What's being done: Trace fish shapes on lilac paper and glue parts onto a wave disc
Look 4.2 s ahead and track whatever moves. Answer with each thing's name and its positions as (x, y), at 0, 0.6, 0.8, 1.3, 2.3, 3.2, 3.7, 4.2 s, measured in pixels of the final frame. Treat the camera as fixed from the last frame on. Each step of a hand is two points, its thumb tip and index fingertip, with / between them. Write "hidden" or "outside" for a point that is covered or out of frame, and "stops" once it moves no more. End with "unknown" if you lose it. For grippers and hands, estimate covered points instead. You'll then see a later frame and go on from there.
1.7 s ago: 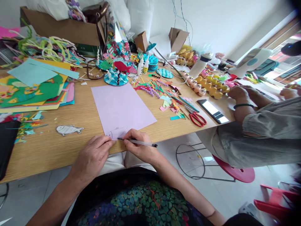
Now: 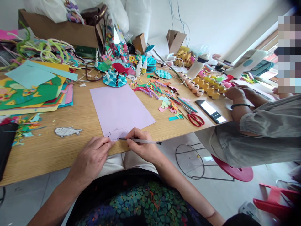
clear ballpoint pen with black ends: (141, 141) (138, 142) (141, 140) (169, 148) (155, 126) (153, 132) (146, 129) (144, 128)
grey striped paper fish template: (67, 132) (67, 132) (67, 132) (67, 132) (67, 132) (69, 132) (68, 120) (67, 108)
left hand: (106, 147)/(115, 142) (106, 147)/(114, 142) (105, 148)/(114, 143) (102, 147)/(109, 142) (100, 140)/(118, 135) (59, 129)/(73, 125) unknown
right hand: (128, 141)/(127, 142) (127, 142)/(125, 143) (130, 140)/(129, 141) (154, 140)/(152, 140) (147, 124)/(142, 122) (148, 129)/(138, 127) (146, 124)/(133, 122) (146, 125)/(133, 122)

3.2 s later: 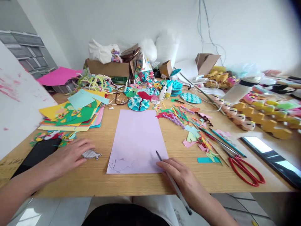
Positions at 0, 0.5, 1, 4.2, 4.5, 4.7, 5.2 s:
clear ballpoint pen with black ends: (173, 181) (164, 173) (162, 170) (176, 153) stops
grey striped paper fish template: (90, 154) (92, 142) (94, 132) (108, 114) stops
white paper fish template: hidden hidden hidden hidden (162, 109) (156, 122) (145, 163)
right hand: (167, 172)/(155, 165) (164, 164)/(150, 157) (164, 165)/(150, 157) (165, 104)/(162, 102) (171, 112)/(167, 108) (167, 126)/(160, 120) (160, 169)/(151, 163)

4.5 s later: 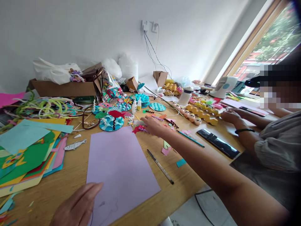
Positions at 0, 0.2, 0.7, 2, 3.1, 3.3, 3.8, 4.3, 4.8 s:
white paper fish template: (137, 123) (134, 139) (132, 194) (132, 198) stops
left hand: (93, 201)/(103, 187) (88, 193)/(95, 181) outside outside/(138, 215) outside/(138, 213) outside/(138, 211) outside/(138, 211) outside/(138, 214) outside/(136, 210)
right hand: (146, 125)/(142, 122) (145, 141)/(137, 137) (149, 194)/(138, 191) (147, 194)/(143, 193) unknown

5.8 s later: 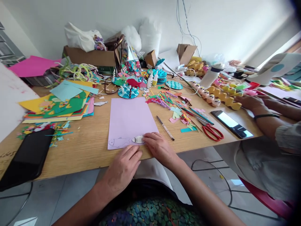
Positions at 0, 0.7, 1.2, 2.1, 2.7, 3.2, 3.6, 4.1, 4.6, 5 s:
clear ballpoint pen with black ends: (165, 128) (165, 128) (162, 121) (162, 133) (178, 137) (170, 138) (167, 138) (167, 139) (171, 140) (173, 141)
left hand: (138, 157)/(143, 153) (130, 149)/(139, 145) (135, 146)/(143, 145) (135, 141)/(143, 144) (141, 139)/(142, 144) (138, 140)/(145, 142) (138, 140)/(146, 142) stops
right hand: (146, 142)/(141, 141) (146, 142)/(142, 142) (156, 131)/(153, 130) (160, 134)/(154, 128) (164, 133)/(159, 132) (156, 139)/(155, 140) (154, 140)/(154, 141) (154, 140)/(154, 141) (158, 141)/(157, 143) (159, 141)/(159, 142)

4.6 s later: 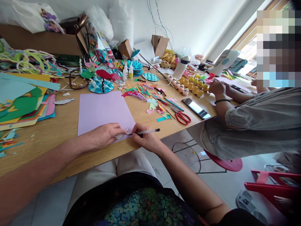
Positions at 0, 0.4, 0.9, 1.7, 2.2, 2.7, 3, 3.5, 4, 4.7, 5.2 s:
clear ballpoint pen with black ends: (143, 132) (145, 132) (142, 132) (144, 132) (147, 132) (150, 130) (148, 132) (148, 132) (148, 132) (144, 130) (142, 127)

